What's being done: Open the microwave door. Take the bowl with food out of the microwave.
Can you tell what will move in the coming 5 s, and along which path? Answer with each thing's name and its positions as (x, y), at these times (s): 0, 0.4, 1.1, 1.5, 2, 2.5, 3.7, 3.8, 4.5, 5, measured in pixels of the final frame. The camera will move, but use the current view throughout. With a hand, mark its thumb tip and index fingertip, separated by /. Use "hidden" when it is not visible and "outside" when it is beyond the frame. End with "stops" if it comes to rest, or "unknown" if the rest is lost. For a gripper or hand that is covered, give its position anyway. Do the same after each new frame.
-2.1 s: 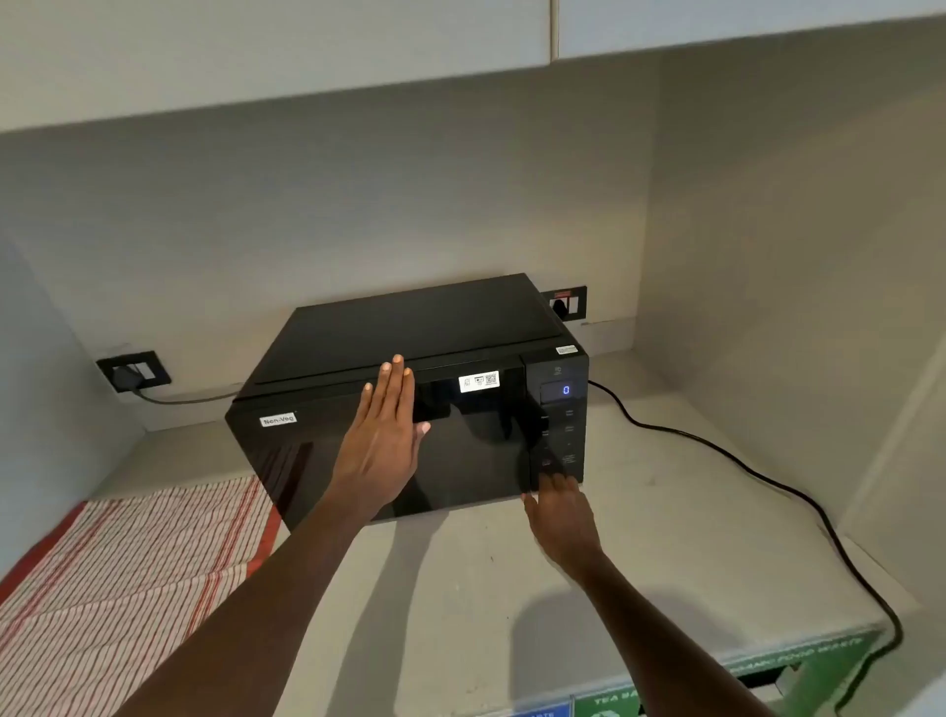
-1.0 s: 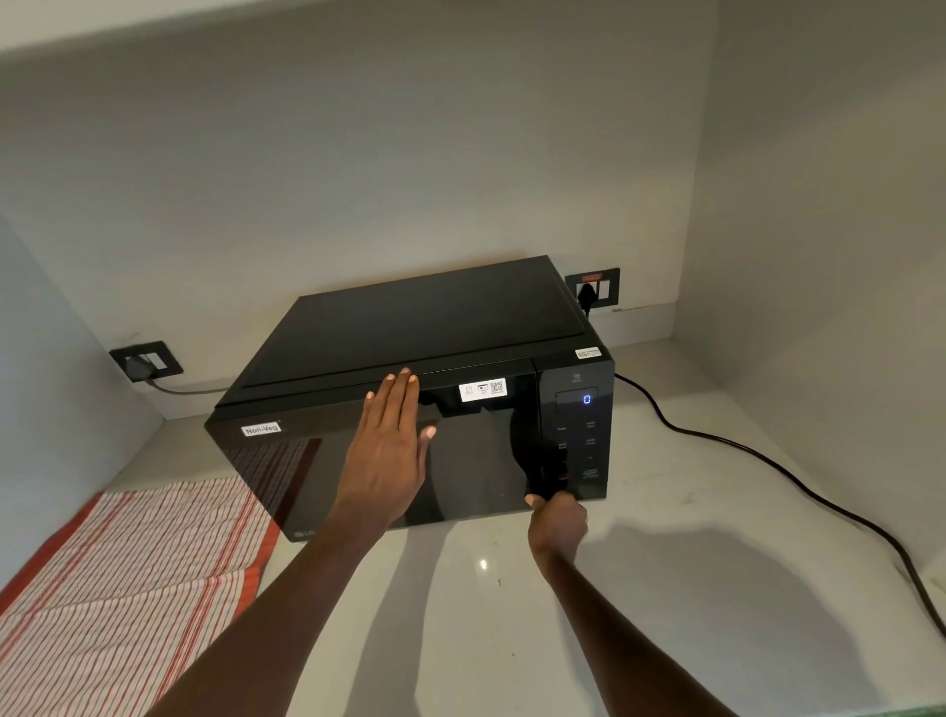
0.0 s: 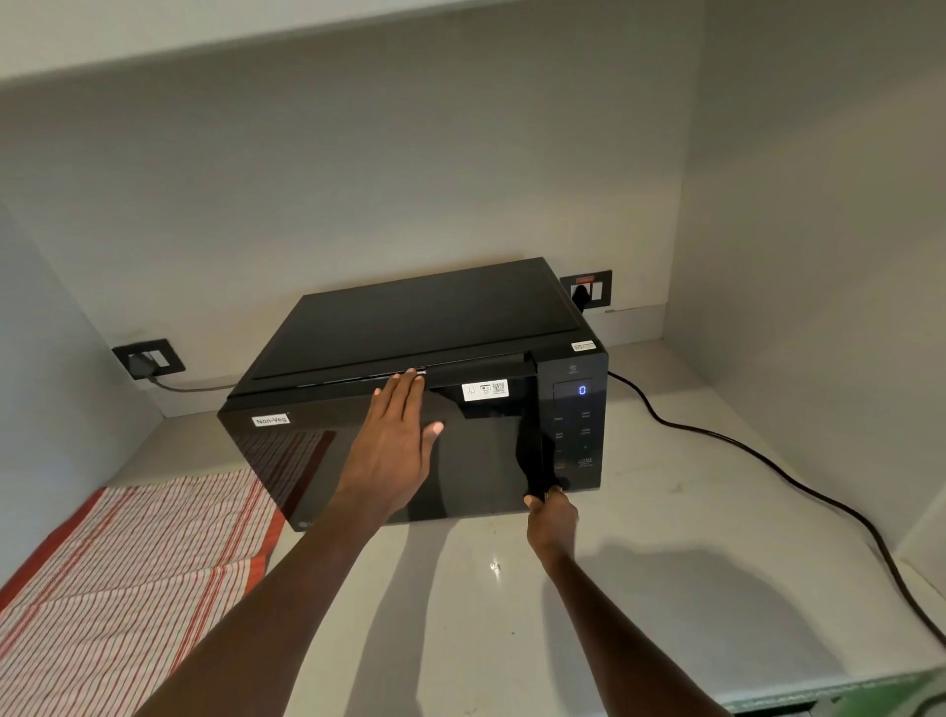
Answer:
black microwave door: (396, 448) (399, 459) (373, 504) (359, 541) (331, 578) (293, 583) (213, 610) (210, 611) (196, 621) (187, 607)
left hand: (436, 421)/(416, 377) (434, 434)/(414, 388) (392, 487)/(386, 432) (358, 505)/(353, 465) (341, 594)/(295, 515) (224, 650)/(196, 559) (58, 695)/(67, 672) (53, 695)/(61, 674) (245, 614)/(193, 540) (328, 539)/(302, 513)
right hand: (530, 500)/(539, 498) (531, 519)/(538, 511) (534, 610)/(528, 579) (499, 688)/(498, 639) outside outside outside outside outside/(319, 697) (446, 579)/(447, 519)

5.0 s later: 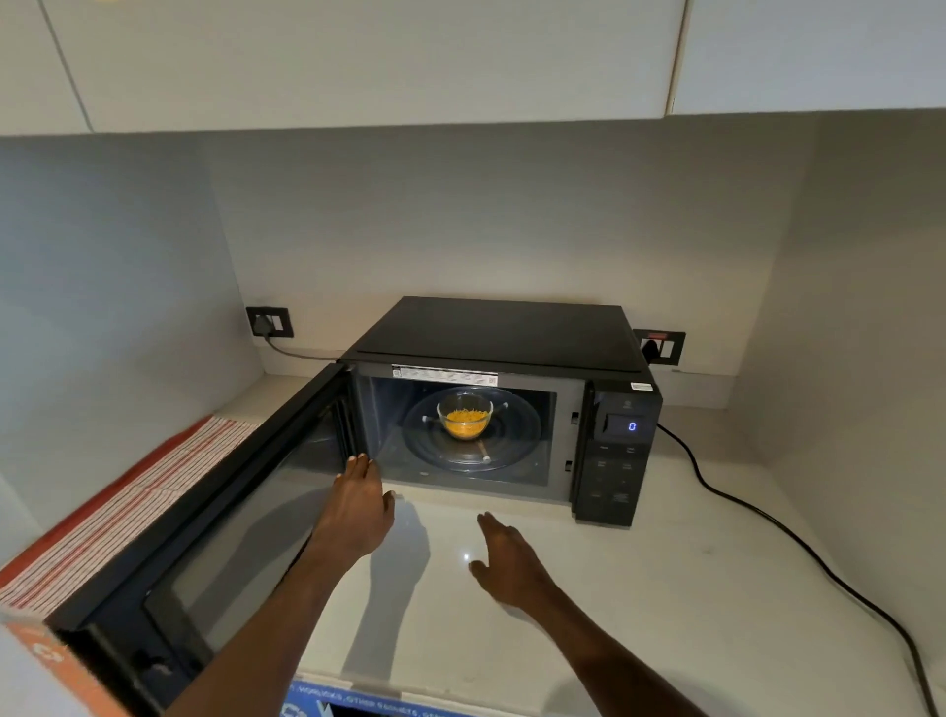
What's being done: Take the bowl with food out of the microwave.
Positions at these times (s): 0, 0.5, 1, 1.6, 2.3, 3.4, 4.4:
glass bowl of yellow food: (466, 418) (466, 418) (466, 418) (462, 415) (463, 418) (438, 445) (248, 389)
left hand: (390, 490)/(374, 465) (409, 473)/(395, 473) (417, 423)/(412, 439) (433, 409)/(435, 425) (447, 410)/(449, 428) (412, 435)/(405, 460) (195, 373)/(187, 386)
right hand: (475, 555)/(486, 507) (487, 503)/(496, 484) (487, 435)/(492, 449) (482, 411)/(485, 429) (482, 417)/(482, 428) (466, 438)/(471, 447) (288, 366)/(296, 378)

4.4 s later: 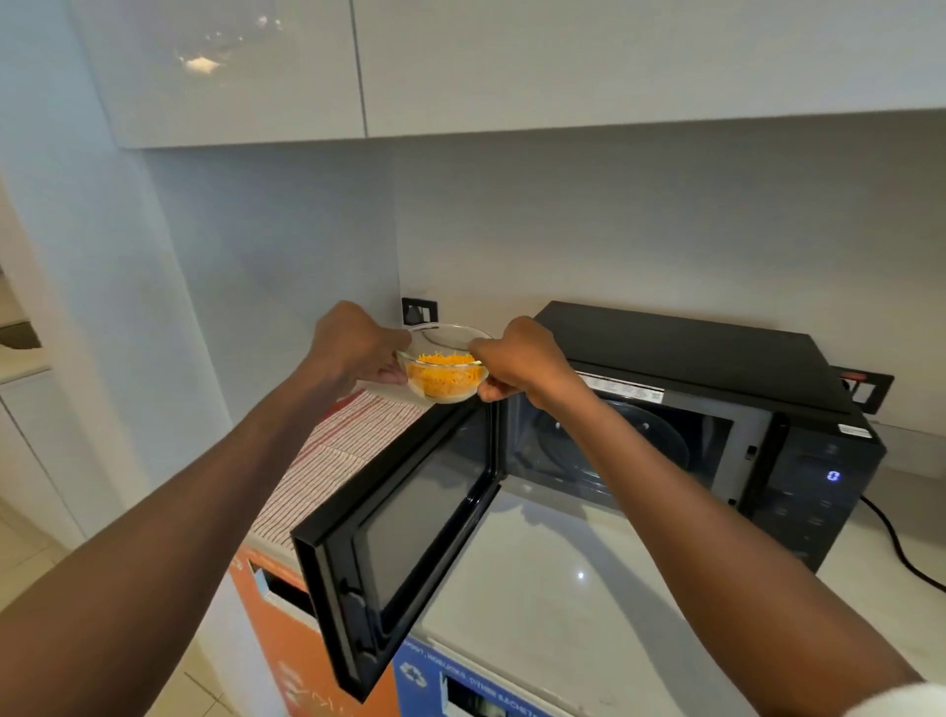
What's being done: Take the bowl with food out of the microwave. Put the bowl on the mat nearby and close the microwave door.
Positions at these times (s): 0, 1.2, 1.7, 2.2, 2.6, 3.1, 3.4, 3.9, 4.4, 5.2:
black microwave door: (412, 520) (412, 520) (412, 520) (412, 520) (412, 520) (412, 520) (412, 520) (412, 520) (439, 505) (540, 520)
glass bowl of yellow food: (445, 368) (345, 392) (356, 436) (362, 459) stops
left hand: (399, 349)/(393, 358) (311, 378)/(307, 390) (326, 422)/(325, 433) (333, 461)/(328, 461) (332, 456)/(323, 462) (324, 393)/(329, 397) (358, 381)/(367, 369) (398, 415)/(408, 399) (429, 422)/(455, 406) (525, 435)/(541, 411)
right hand: (477, 353)/(480, 365) (361, 386)/(355, 393) (360, 433)/(372, 434) (370, 458)/(377, 461) (369, 447)/(367, 457) (374, 388)/(375, 393) (371, 356)/(379, 357) (361, 395)/(373, 376) (401, 444)/(418, 427) (541, 467)/(539, 445)

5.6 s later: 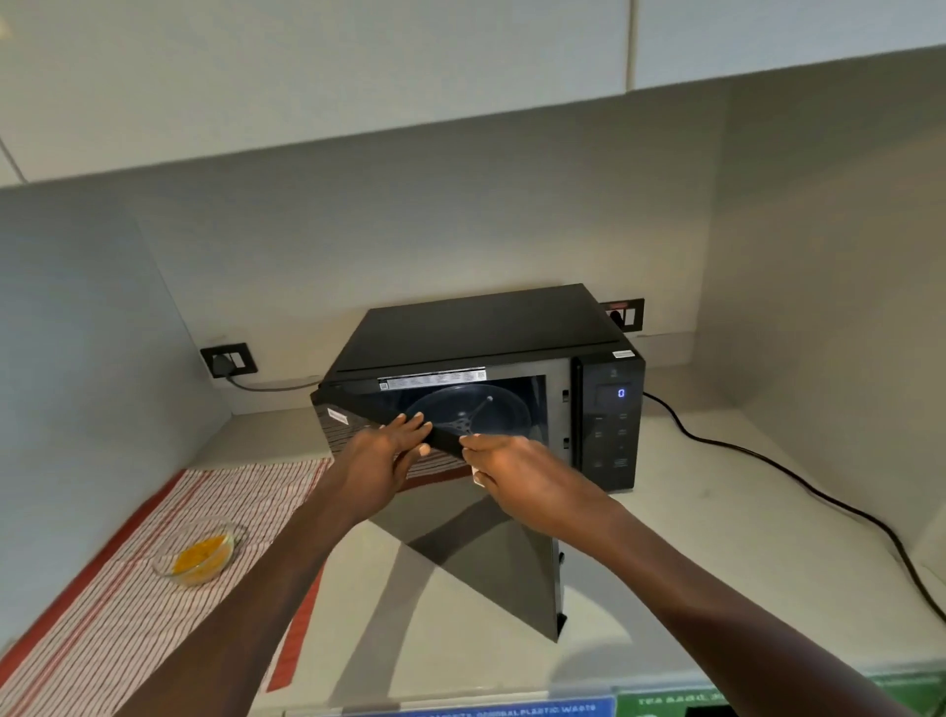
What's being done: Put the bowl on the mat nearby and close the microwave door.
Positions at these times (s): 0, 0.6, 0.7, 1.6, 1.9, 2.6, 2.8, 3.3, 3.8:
black microwave door: (440, 500) (461, 463) (461, 459) (456, 444) stops
left hand: (425, 449)/(429, 420) (492, 413)/(502, 388) (493, 406)/(503, 383) (485, 395)/(503, 357) (486, 394)/(503, 353) stops
right hand: (478, 473)/(467, 453) (567, 431)/(560, 411) (571, 422)/(565, 406) (566, 404)/(560, 374) (569, 400)/(560, 366) (578, 404)/(563, 367) (577, 402)/(562, 365) (572, 402)/(559, 362) (568, 400)/(557, 361)

